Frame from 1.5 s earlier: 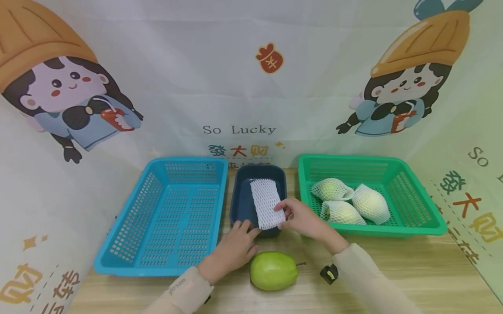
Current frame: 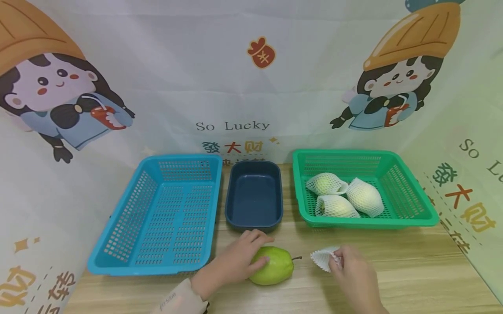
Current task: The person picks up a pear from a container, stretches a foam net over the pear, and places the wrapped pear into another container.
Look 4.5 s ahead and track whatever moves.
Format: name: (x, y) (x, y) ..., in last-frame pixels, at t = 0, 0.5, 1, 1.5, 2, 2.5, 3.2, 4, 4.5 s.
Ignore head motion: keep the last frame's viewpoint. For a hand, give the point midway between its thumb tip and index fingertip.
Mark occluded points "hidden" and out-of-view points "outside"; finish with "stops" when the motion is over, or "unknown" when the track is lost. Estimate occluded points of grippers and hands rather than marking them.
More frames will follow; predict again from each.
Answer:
white foam net sleeve: (327, 258) (324, 251) (310, 251) (312, 254) (309, 255) (307, 252) (304, 250) (275, 244) (263, 256)
left hand: (264, 242) (263, 257) (263, 258) (265, 258) (268, 258) (266, 259) (265, 258) (263, 255) (261, 254)
right hand: (322, 250) (303, 249) (294, 252) (287, 257) (277, 262) (291, 268) (280, 257) (274, 250) (267, 256)

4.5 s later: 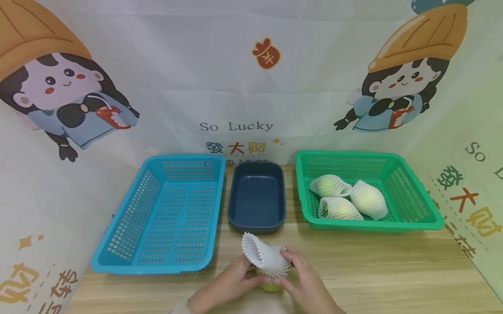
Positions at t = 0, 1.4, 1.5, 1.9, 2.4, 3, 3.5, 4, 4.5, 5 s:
white foam net sleeve: (266, 257) (276, 254) (275, 254) (273, 259) (276, 259) stops
right hand: (270, 258) (278, 256) (278, 256) (280, 246) (281, 252) stops

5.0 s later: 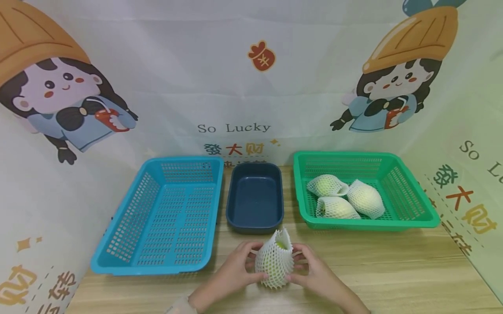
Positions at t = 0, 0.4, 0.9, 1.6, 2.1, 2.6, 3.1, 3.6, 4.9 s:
green pear: (274, 265) (274, 265) (274, 265) (274, 264) (274, 264) (275, 255) (276, 253) (276, 248) (288, 247)
white foam net sleeve: (275, 261) (275, 261) (274, 262) (274, 263) (274, 263) (275, 254) (276, 252) (276, 247) (288, 247)
right hand: (278, 254) (277, 254) (277, 257) (276, 258) (277, 258) (280, 248) (280, 247) (280, 244) (284, 239)

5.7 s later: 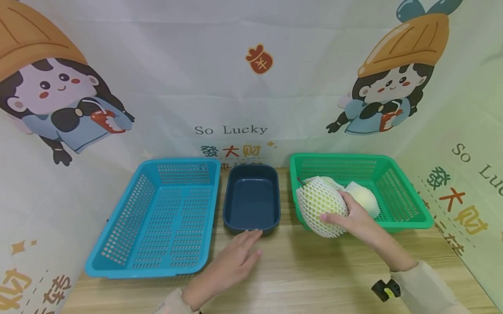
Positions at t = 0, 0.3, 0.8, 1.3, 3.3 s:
green pear: (322, 208) (338, 188) (360, 173) (379, 179) (378, 179)
white foam net sleeve: (321, 207) (336, 187) (359, 172) (377, 179) (377, 178)
right hand: (316, 198) (330, 182) (348, 167) (361, 171) (367, 165)

